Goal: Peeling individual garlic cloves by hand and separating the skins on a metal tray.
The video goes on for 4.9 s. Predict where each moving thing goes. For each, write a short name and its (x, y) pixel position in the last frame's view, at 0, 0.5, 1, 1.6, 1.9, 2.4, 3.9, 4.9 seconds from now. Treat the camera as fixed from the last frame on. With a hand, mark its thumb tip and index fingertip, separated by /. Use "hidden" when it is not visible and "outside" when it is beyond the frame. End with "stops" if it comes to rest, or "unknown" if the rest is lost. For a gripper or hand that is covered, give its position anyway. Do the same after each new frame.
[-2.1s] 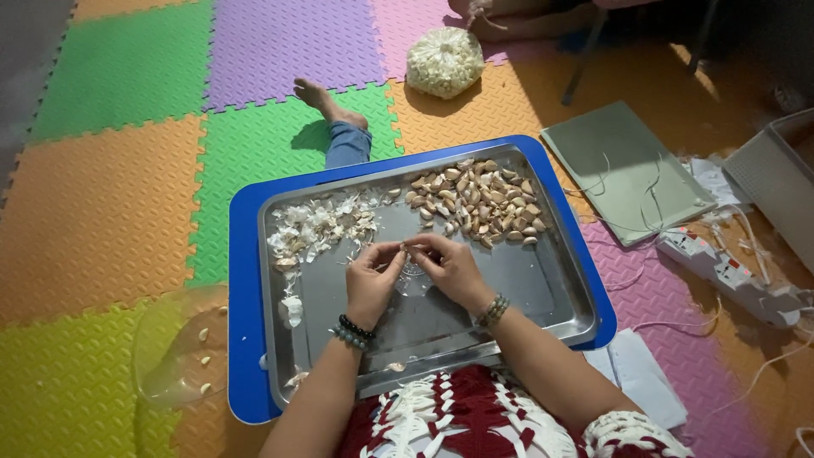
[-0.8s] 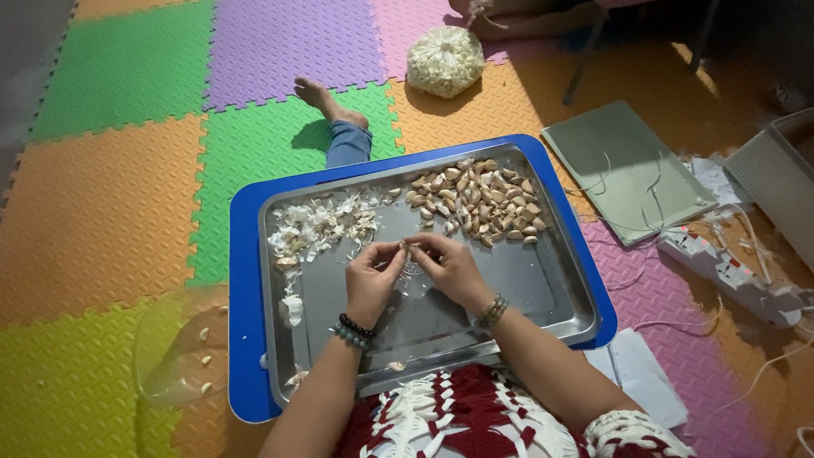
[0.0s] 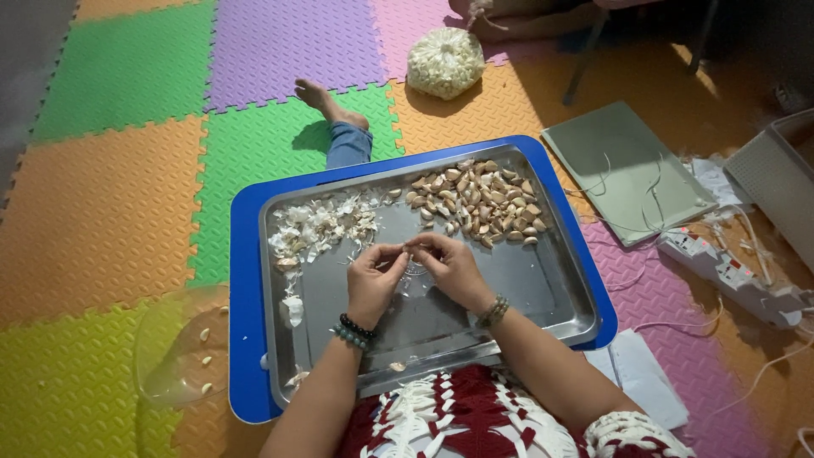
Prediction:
pale garlic clove: (406, 248) (405, 247) (400, 242) (400, 244) (401, 246) (453, 258) (403, 245) (407, 246)
left hand: (410, 255)/(406, 249) (406, 252)/(400, 245) (401, 245)/(396, 239) (400, 245)/(396, 238) (400, 246)/(397, 239) (453, 259)/(449, 253) (409, 244)/(401, 237) (410, 253)/(409, 244)
right hand: (415, 252)/(406, 245) (431, 233)/(426, 227) (412, 250)/(408, 231) (411, 249)/(405, 240) (415, 248)/(407, 241) (468, 265)/(462, 256) (416, 243)/(410, 231) (415, 252)/(408, 243)

